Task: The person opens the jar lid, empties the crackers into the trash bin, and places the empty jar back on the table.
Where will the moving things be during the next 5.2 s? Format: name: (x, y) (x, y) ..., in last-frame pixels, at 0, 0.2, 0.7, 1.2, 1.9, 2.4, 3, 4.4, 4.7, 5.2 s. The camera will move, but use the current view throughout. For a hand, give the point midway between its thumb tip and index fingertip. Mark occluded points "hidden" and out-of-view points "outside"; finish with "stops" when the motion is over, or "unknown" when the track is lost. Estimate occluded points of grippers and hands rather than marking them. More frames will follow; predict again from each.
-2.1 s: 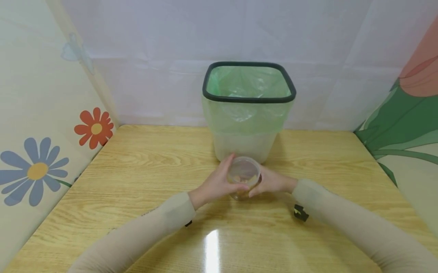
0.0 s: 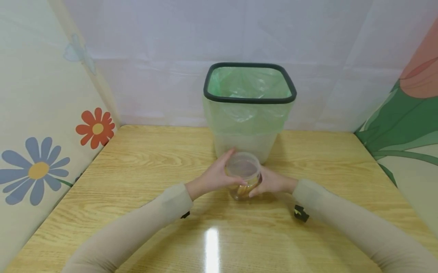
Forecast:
clear round plastic lid: (243, 167) (240, 165) (233, 166) (226, 165) (219, 166) (214, 167) (209, 168) (200, 175) (199, 175) (199, 178)
left hand: (232, 164) (230, 164) (224, 165) (217, 164) (209, 165) (205, 166) (199, 167) (190, 174) (189, 174) unknown

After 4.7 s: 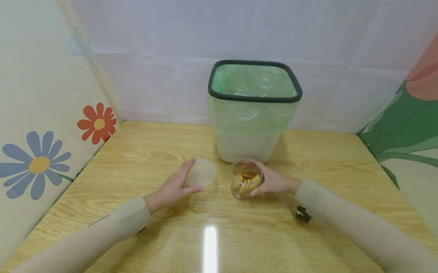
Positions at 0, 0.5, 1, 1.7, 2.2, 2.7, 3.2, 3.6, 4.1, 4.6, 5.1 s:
clear round plastic lid: (201, 174) (201, 177) (201, 180) (200, 184) stops
clear plastic jar with crackers: (246, 180) (247, 180) (247, 179) hidden hidden (246, 180) (247, 179) (250, 177) (255, 176) (258, 176) (260, 177)

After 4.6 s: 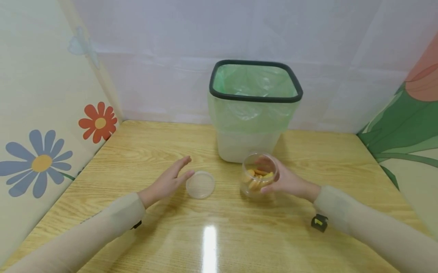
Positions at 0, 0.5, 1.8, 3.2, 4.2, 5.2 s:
clear plastic jar with crackers: (259, 175) (261, 176) (269, 170) (276, 168) (282, 164) (291, 159)
left hand: (184, 163) (183, 160) (182, 146) (181, 127) (179, 113) (183, 101)
right hand: (252, 173) (254, 173) (260, 169) (266, 166) (274, 161) (281, 157)

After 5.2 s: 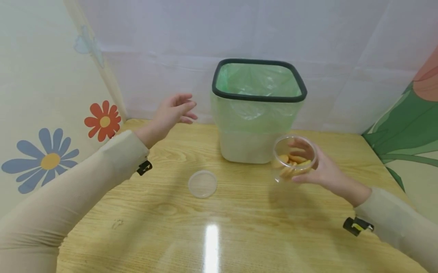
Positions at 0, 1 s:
clear plastic jar with crackers: (294, 159) (303, 152)
left hand: (186, 100) (193, 86)
right hand: (284, 158) (293, 150)

